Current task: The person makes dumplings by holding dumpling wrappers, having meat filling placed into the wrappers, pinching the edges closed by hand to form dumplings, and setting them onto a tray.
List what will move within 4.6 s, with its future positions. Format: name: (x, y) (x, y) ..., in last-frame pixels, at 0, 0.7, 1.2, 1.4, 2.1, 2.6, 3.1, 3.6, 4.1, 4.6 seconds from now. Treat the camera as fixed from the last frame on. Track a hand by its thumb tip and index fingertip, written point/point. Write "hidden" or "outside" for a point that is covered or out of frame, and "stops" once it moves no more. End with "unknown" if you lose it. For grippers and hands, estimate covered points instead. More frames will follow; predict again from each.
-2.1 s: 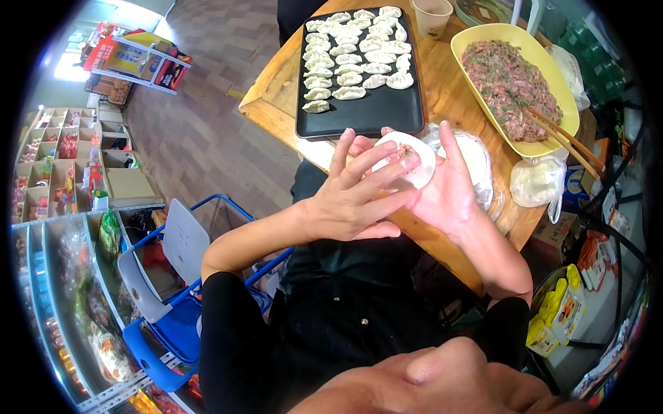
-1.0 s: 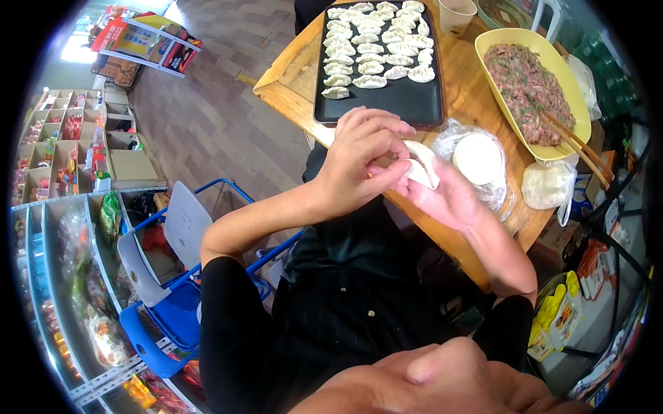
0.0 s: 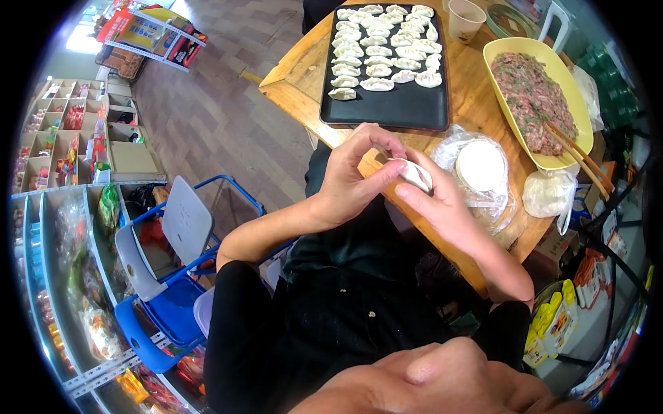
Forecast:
meat-filled white dumpling: (413, 175) (416, 164) (406, 172) (410, 167) (400, 166) (394, 172) (386, 155) (374, 149) (380, 164) (383, 166)
left hand: (400, 167)/(396, 152) (405, 167)/(404, 148) (402, 171)/(399, 160) (389, 160)/(393, 144) (390, 166)/(390, 153) (393, 171)/(390, 164) (370, 154)/(370, 151) (378, 157)/(370, 131) (383, 163)/(382, 146) (395, 174)/(397, 165)
right hand: (401, 186)/(393, 153) (423, 168)/(407, 148) (419, 168)/(403, 157) (428, 165)/(409, 154) (419, 162)/(406, 157) (408, 172)/(405, 162) (409, 168)/(405, 149) (409, 168)/(413, 138) (405, 171)/(414, 137) (405, 176)/(413, 143)

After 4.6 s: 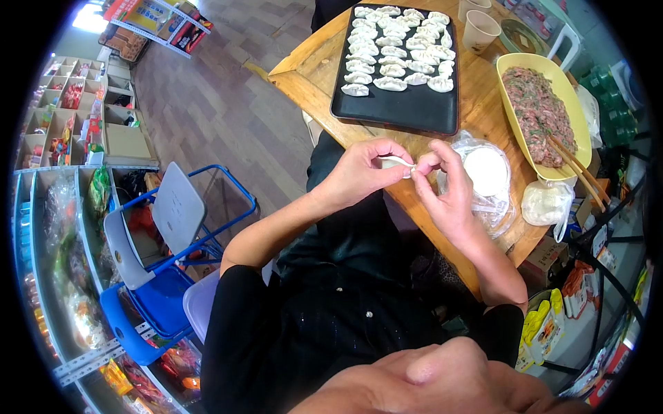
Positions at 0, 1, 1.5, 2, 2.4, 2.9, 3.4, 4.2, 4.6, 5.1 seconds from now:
meat-filled white dumpling: (397, 164) (397, 169) (399, 171) (401, 172) (403, 173) (403, 175) (405, 179) (403, 182) (408, 165) (407, 163)
left hand: (408, 172)/(410, 164) (405, 177)/(407, 168) (404, 171)/(402, 162) (400, 170)/(402, 157) (404, 172)/(405, 165) (399, 173)/(402, 164) (401, 179)/(406, 171) (401, 182)/(403, 175) (397, 167)/(397, 157) (397, 162)/(405, 148)
right hand: (416, 175)/(429, 143) (413, 174)/(429, 146) (409, 181)/(423, 154) (413, 178)/(431, 146) (411, 181)/(427, 155) (411, 179)/(427, 148) (411, 179)/(427, 152) (409, 182)/(414, 163) (412, 178)/(429, 144) (415, 172)/(422, 142)

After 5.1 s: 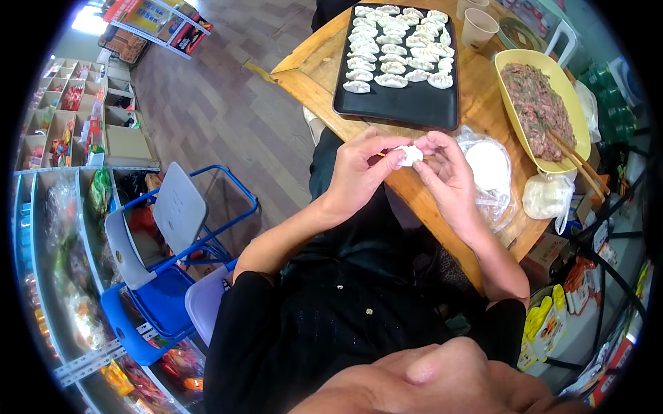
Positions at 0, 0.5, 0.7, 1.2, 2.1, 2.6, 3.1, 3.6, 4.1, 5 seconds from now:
meat-filled white dumpling: (409, 156) (410, 158) (406, 164) (402, 166) (397, 90) (393, 92) stops
left hand: (400, 155)/(407, 141) (401, 159)/(412, 142) (400, 163)/(413, 146) (398, 166)/(405, 148) (393, 97)/(404, 87) (391, 98)/(400, 89) (440, 101)/(441, 95) (481, 189)/(489, 182) (481, 187)/(489, 181) (489, 165)/(505, 148)
right hand: (417, 165)/(424, 135) (417, 164)/(423, 136) (415, 167)/(418, 141) (415, 166)/(417, 144) (420, 179)/(416, 175) (415, 183)/(411, 180) (398, 204)/(396, 200) (382, 223)/(380, 220) (383, 222)/(381, 219) (393, 224)/(395, 222)

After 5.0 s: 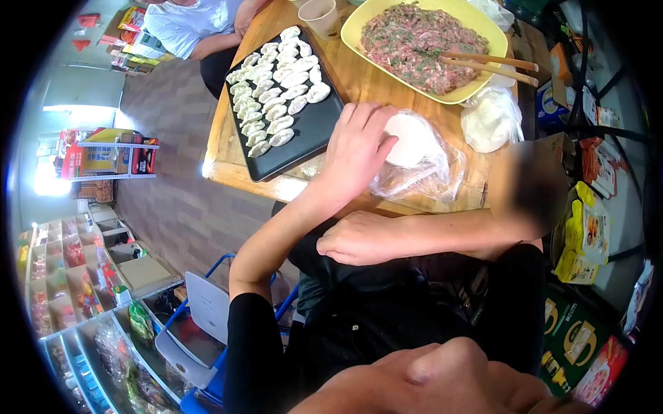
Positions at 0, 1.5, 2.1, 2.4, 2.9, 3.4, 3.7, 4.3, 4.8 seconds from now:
round white dumpling wrapper: (407, 140) (407, 140) (407, 140) (407, 140) (407, 140) (408, 139) (408, 138) (411, 139) (408, 122)
left hand: (393, 142)/(396, 115) (394, 167)/(406, 149) (389, 167)/(397, 157) (389, 167)/(393, 159) (391, 150)/(394, 145) (396, 163)/(404, 153) (396, 157)/(400, 149) (405, 149)/(416, 141) (412, 118)/(413, 111)

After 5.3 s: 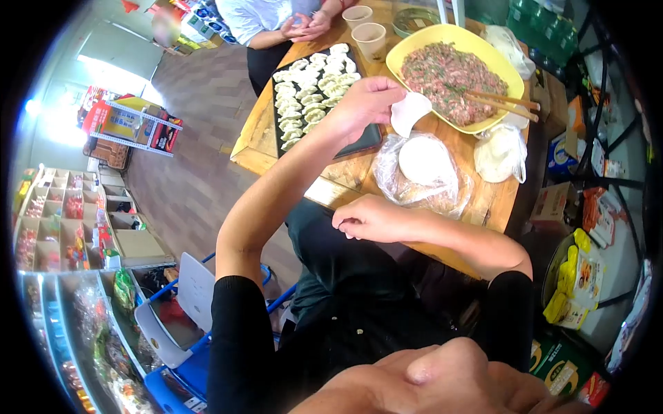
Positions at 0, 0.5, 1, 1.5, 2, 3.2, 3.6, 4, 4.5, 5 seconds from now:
round white dumpling wrapper: (409, 112) (323, 173) (314, 227) (363, 167) (365, 134) (377, 164) (369, 209) (336, 253) (342, 254) (349, 239)
pair of wooden chopsticks: (501, 102) (501, 102) (501, 102) (501, 102) (508, 96) (532, 85) (511, 84) (522, 81) (515, 80) (500, 81)
left hand: (403, 90)/(407, 97) (297, 160)/(307, 160) (295, 178)/(345, 194) (342, 160)/(381, 141) (345, 131)/(380, 111) (355, 138)/(390, 140) (351, 194)/(389, 193) (321, 254)/(356, 238) (324, 254)/(361, 241) (327, 238)/(366, 225)
right hand: (344, 230)/(342, 228) (340, 180)/(324, 160) (306, 224)/(310, 223) (442, 167)/(447, 160) (493, 82)/(486, 83) (536, 71)/(535, 62) (511, 73)/(508, 67) (521, 70)/(516, 63) (515, 69)/(510, 62) (508, 68)/(499, 64)

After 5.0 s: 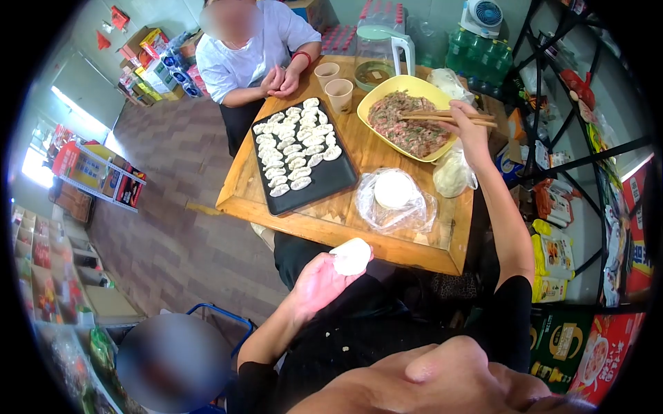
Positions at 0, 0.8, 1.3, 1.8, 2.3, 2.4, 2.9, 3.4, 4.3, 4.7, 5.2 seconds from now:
round white dumpling wrapper: (351, 257) (360, 220) (357, 229) (362, 240) (364, 247) (363, 246) (360, 248) (359, 249) (373, 213) (373, 219) (373, 220)
pair of wooden chopsticks: (448, 117) (427, 202) (424, 206) (409, 205) (409, 210) (422, 193) (459, 121) (452, 124) (469, 132) stops
left hand: (335, 258)/(361, 245) (317, 195)/(364, 199) (316, 204)/(364, 212) (325, 214)/(369, 222) (328, 222)/(372, 230) (326, 224)/(369, 230) (323, 225)/(365, 233) (324, 227)/(367, 234) (336, 188)/(381, 197) (337, 196)/(379, 206) (336, 197)/(378, 206)
right hand: (453, 107)/(446, 105) (459, 200)/(452, 181) (465, 204)/(458, 168) (436, 178)/(426, 173) (439, 178)/(428, 171) (454, 164)/(442, 159) (465, 109)/(461, 104) (459, 113)/(455, 106) (482, 126)/(476, 121) stops

